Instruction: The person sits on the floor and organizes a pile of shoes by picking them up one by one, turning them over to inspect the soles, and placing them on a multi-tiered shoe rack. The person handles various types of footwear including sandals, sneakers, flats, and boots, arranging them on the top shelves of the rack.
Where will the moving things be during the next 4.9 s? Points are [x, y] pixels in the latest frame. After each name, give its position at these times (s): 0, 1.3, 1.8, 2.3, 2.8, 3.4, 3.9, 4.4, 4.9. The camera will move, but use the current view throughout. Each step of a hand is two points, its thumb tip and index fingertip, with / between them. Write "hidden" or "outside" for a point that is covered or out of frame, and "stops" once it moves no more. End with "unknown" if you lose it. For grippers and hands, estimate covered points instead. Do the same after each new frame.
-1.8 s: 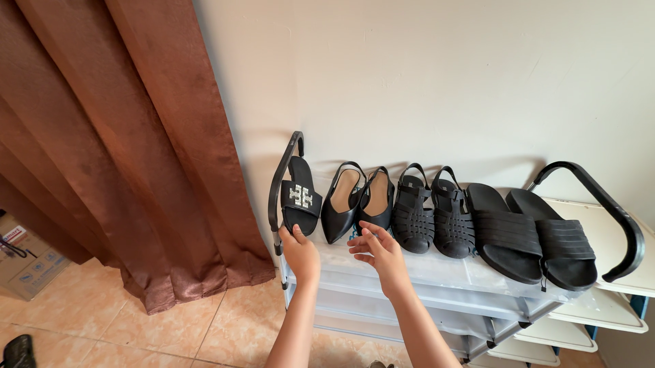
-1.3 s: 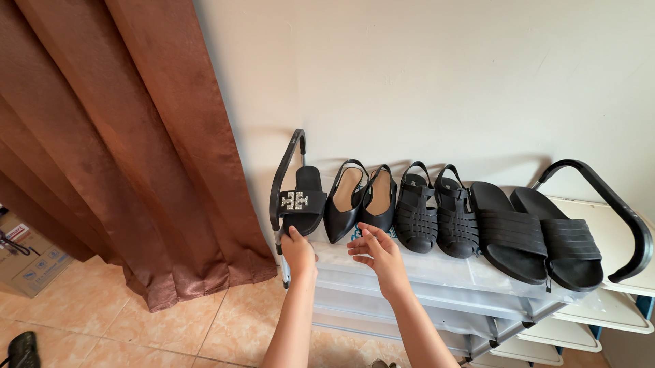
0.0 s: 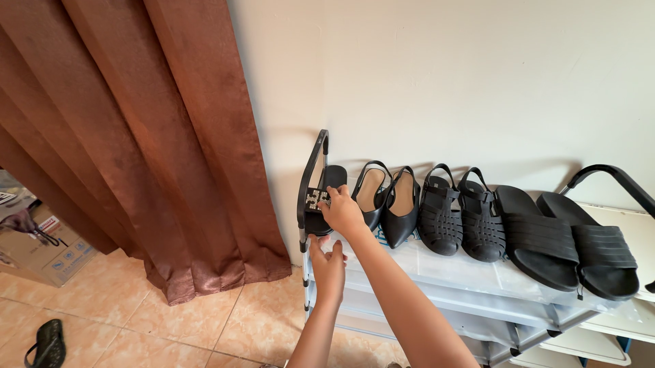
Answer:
black slide sandal with silver emblem: [323, 199] [321, 269] stops
left hand: [339, 243]/[312, 233] outside outside outside outside outside/[352, 360] outside/[285, 355] outside outside
right hand: [320, 203]/[330, 187] outside outside outside outside outside outside outside outside

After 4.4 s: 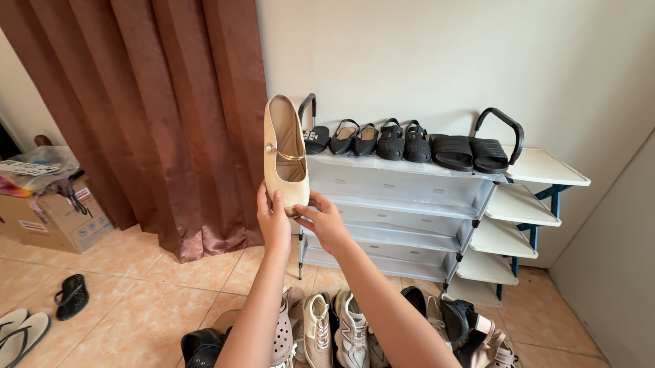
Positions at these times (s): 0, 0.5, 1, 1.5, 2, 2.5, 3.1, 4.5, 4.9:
cream mule flat with strap: [287, 155] [371, 154] [480, 171] [480, 179] [360, 163] [323, 185] [368, 302] [374, 310] [374, 310]
left hand: [277, 192]/[269, 178] [355, 187]/[350, 173] [454, 203]/[450, 188] [457, 209]/[453, 195] [348, 191]/[340, 181] [317, 216]/[309, 201] [362, 324]/[354, 311] [255, 367]/[242, 353] outside/[242, 345]
right hand: [298, 206]/[300, 192] [374, 205]/[377, 191] [474, 227]/[479, 210] [477, 232]/[480, 218] [367, 197]/[367, 191] [333, 223]/[334, 214] [374, 329]/[373, 327] [286, 359]/[295, 335] outside/[283, 345]

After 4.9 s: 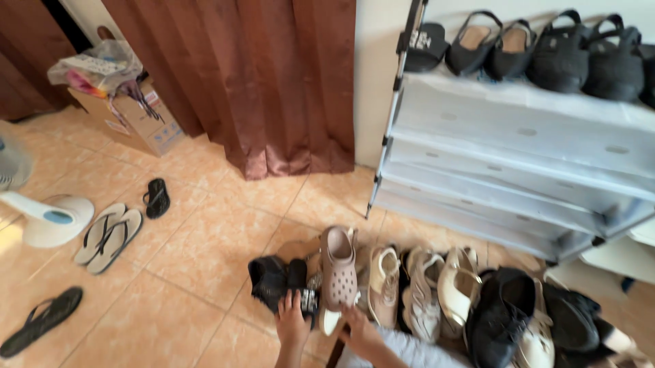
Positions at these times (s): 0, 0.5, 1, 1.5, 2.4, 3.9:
black slide sandal with silver emblem: [424, 47] [424, 47] [424, 47] [424, 47] [424, 47] [477, 33]
black slide sandal with silver emblem: [301, 292] [299, 289] [323, 252] [482, 219] [556, 162] [562, 38]
left hand: [309, 316]/[297, 289] [309, 314]/[298, 292] [338, 279]/[311, 256] [461, 269]/[431, 215] [480, 204]/[476, 173] [458, 46]/[434, 49]
right hand: [337, 332]/[340, 302] [332, 324]/[325, 302] [347, 288]/[349, 275] [476, 274]/[476, 253] [544, 225]/[542, 206] [580, 80]/[564, 77]

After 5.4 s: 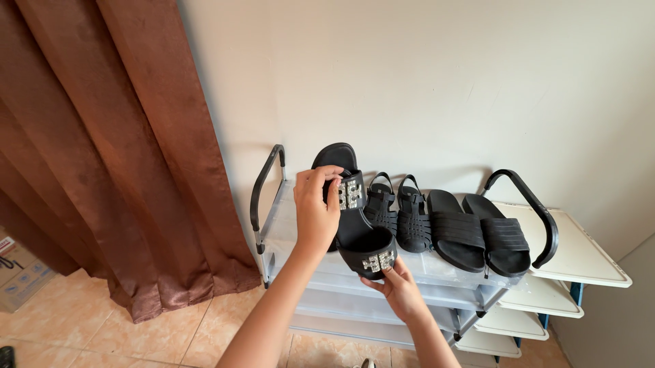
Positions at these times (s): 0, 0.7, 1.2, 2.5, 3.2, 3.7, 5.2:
black slide sandal with silver emblem: [343, 192] [346, 213] [313, 205] [290, 190] [284, 206] [286, 203] [273, 207]
black slide sandal with silver emblem: [364, 243] [373, 242] [353, 191] [293, 165] [284, 185] stops
left hand: [339, 180]/[341, 172] [326, 176]/[316, 175] [283, 191]/[285, 192] [289, 197]/[277, 197] [283, 209]/[261, 220] [307, 210]/[259, 202] [352, 269]/[336, 244]
right hand: [384, 262]/[377, 247] [388, 258]/[381, 242] [387, 204]/[406, 198] [373, 216]/[369, 203] [375, 224]/[368, 211] [378, 232]/[369, 220] [378, 271]/[391, 247]

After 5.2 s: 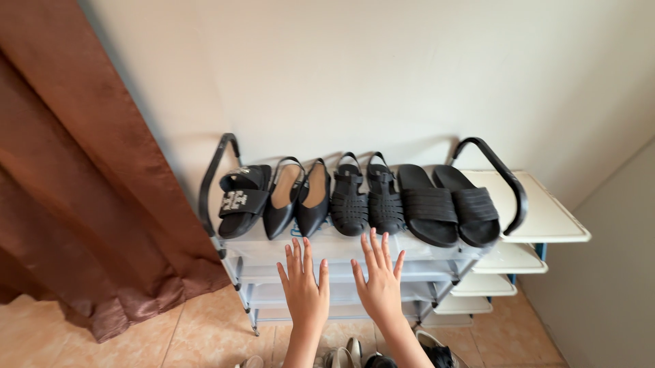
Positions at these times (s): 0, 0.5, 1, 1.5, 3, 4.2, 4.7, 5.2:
left hand: [327, 263]/[307, 240] [403, 284]/[386, 255] [396, 316]/[381, 286] outside/[320, 362] outside outside outside outside
right hand: [354, 262]/[365, 234] [433, 282]/[453, 256] [413, 323]/[432, 294] outside/[389, 353] outside outside outside outside

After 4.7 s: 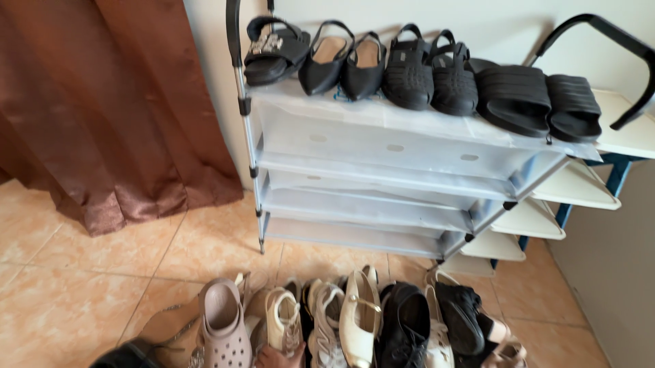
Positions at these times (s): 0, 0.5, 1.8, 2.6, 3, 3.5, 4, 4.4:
cream and tan lace-up sneaker: [283, 325] [285, 307] [410, 309] [391, 314] [426, 325] [436, 324] [428, 326] [369, 315]
left hand: [305, 342]/[265, 347] [296, 308]/[268, 316] outside outside outside outside outside outside
right hand: [340, 365]/[343, 349] [330, 354]/[334, 337] outside outside outside outside outside outside

